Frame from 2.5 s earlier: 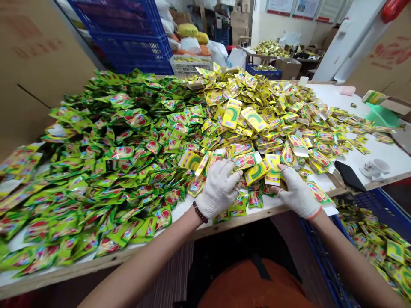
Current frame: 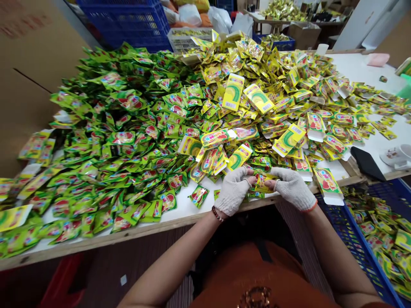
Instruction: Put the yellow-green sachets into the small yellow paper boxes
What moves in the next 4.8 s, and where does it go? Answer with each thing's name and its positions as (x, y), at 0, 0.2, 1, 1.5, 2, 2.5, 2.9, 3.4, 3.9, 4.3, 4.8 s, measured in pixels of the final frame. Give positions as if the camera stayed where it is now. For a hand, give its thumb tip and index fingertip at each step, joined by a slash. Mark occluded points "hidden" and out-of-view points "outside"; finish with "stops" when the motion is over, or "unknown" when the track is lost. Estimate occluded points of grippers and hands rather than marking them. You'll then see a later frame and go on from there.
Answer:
small yellow paper box: (239, 158) (239, 158) (253, 168) (248, 178) (255, 183) (256, 185) (257, 185) (228, 196) (203, 225) (229, 208) (213, 195)
bunch of yellow-green sachets: (262, 181) (260, 181) (274, 175) (269, 174) (266, 180) hidden hidden hidden hidden hidden hidden
left hand: (257, 178)/(255, 174) (260, 179)/(253, 177) (248, 173)/(251, 169) (245, 182)/(249, 164) (249, 187)/(253, 172) (252, 190)/(254, 172) (254, 191)/(257, 171) (231, 199)/(233, 179) (216, 228)/(214, 202) (244, 214)/(237, 193) (223, 201)/(223, 184)
right hand: (264, 180)/(263, 181) (261, 180)/(265, 181) (271, 175)/(267, 164) (271, 170)/(270, 162) (262, 177)/(260, 176) (266, 179)/(264, 177) (265, 185)/(267, 187) (263, 191)/(260, 191) unknown

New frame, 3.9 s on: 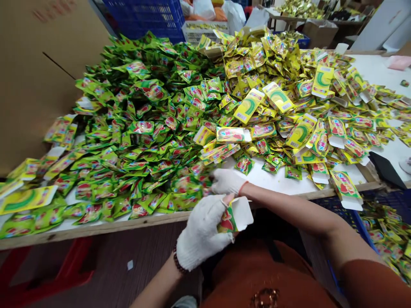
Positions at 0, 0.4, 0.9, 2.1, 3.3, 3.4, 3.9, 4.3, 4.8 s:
small yellow paper box: (231, 217) (253, 204) (234, 189) (230, 178) stops
left hand: (235, 222)/(235, 196) (261, 211)/(254, 190) (238, 197)/(238, 180) (278, 148)/(276, 150) (271, 164)/(269, 164) (273, 168)/(271, 167) (270, 165)/(273, 160) (274, 162)/(268, 160) (278, 163)/(272, 164)

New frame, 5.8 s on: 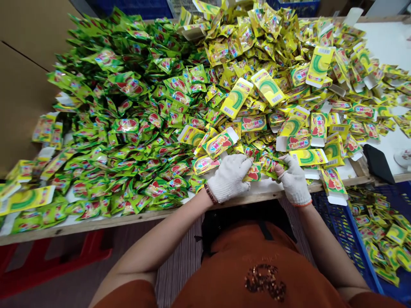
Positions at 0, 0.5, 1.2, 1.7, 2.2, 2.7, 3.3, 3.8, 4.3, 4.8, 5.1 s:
small yellow paper box: (251, 173) (251, 176) (256, 179) (244, 184) (230, 189) stops
small yellow paper box: (207, 163) (207, 163) (207, 163) (207, 163) (207, 163) (207, 163) (207, 163) (207, 163) (222, 166) (237, 168) (245, 169)
small yellow paper box: (220, 142) (220, 142) (220, 142) (220, 142) (220, 142) (220, 142) (220, 142) (217, 139) (214, 148) (210, 157) (208, 162)
bunch of yellow-green sachets: hidden hidden hidden hidden (249, 154) (258, 159) (257, 165) (263, 170) (271, 160) (266, 162) (268, 164)
left hand: (246, 180)/(252, 162) (251, 184)/(251, 169) (252, 184)/(256, 169) (242, 191)/(247, 174) (240, 157)/(241, 157) (248, 158)/(247, 155) (254, 168)/(253, 163) (245, 155)/(243, 150) (231, 154)/(231, 143) (249, 170)/(246, 149) (245, 175)/(244, 154)
right hand: (274, 164)/(276, 161) (269, 170)/(271, 168) (268, 176)/(266, 176) (250, 193)/(247, 198) (251, 157)/(250, 151) (261, 162)/(261, 158) (256, 170)/(258, 168) (257, 169)/(260, 165) (266, 158)/(270, 154) (261, 160)/(264, 156) (267, 159)/(269, 156)

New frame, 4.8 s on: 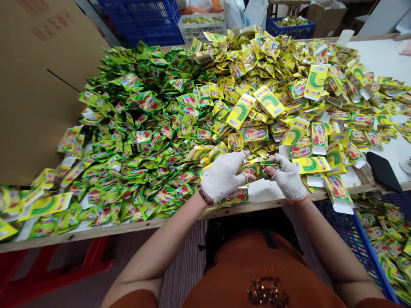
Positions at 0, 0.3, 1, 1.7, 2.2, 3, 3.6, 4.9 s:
small yellow paper box: (241, 175) (249, 176) (255, 181) (258, 183) (258, 183) (258, 190) hidden (254, 194)
bunch of yellow-green sachets: hidden hidden hidden hidden hidden hidden (280, 168) (265, 171)
left hand: (253, 177)/(250, 157) (249, 182)/(248, 162) (251, 188)/(258, 169) (256, 190)/(264, 171) (255, 190)/(263, 169) (262, 191)/(258, 181) (261, 152)/(261, 154) (261, 174)/(257, 171)
right hand: (264, 167)/(267, 164) (270, 167)/(271, 163) (268, 176)/(263, 175) (271, 173)/(273, 176) (267, 178)/(265, 178) (274, 170)/(274, 168) (279, 166)/(278, 165) (263, 169)/(264, 166)

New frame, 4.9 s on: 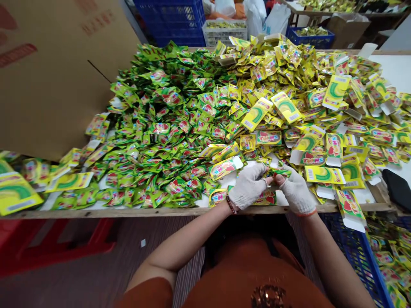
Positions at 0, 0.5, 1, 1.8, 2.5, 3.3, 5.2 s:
small yellow paper box: (225, 168) (237, 169) (256, 176) (273, 183) (290, 197) (282, 194) (282, 194)
bunch of yellow-green sachets: hidden hidden hidden hidden hidden (298, 180) (281, 178)
left hand: (272, 177)/(267, 174) (234, 175)/(234, 163) (253, 184)/(254, 167) (263, 192)/(270, 174) (290, 196)/(284, 186) (269, 190)/(270, 190) (278, 175)/(270, 183)
right hand: (275, 173)/(274, 170) (273, 165)/(273, 164) (272, 172)/(271, 169) (281, 184)/(278, 187) (284, 171)/(282, 172) (300, 178)/(298, 176) (284, 176)/(285, 178)

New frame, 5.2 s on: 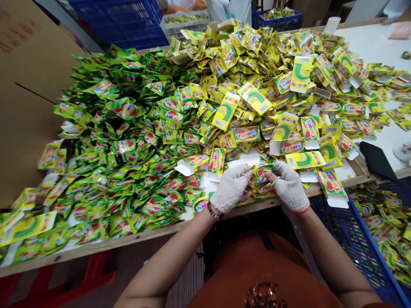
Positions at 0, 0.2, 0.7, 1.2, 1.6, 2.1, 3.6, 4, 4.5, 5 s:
small yellow paper box: (216, 163) (216, 163) (216, 163) (216, 163) (225, 163) (237, 164) (245, 171) (247, 172) hidden hidden
left hand: (256, 172)/(251, 182) (252, 169)/(249, 174) (252, 178)/(245, 181) (253, 178)/(248, 175) (218, 165)/(229, 160) (229, 167)/(236, 160) (244, 180)/(246, 159) (245, 180)/(246, 161) (223, 157)/(225, 153) (229, 151)/(224, 155)
right hand: (263, 171)/(266, 173) (264, 171)/(270, 174) (259, 172)/(261, 170) (255, 173)/(259, 168) (261, 169)/(264, 166) (254, 170)/(253, 168) (258, 170)/(260, 174) (250, 178)/(249, 182) (247, 166)/(246, 162) (245, 161)/(247, 161)

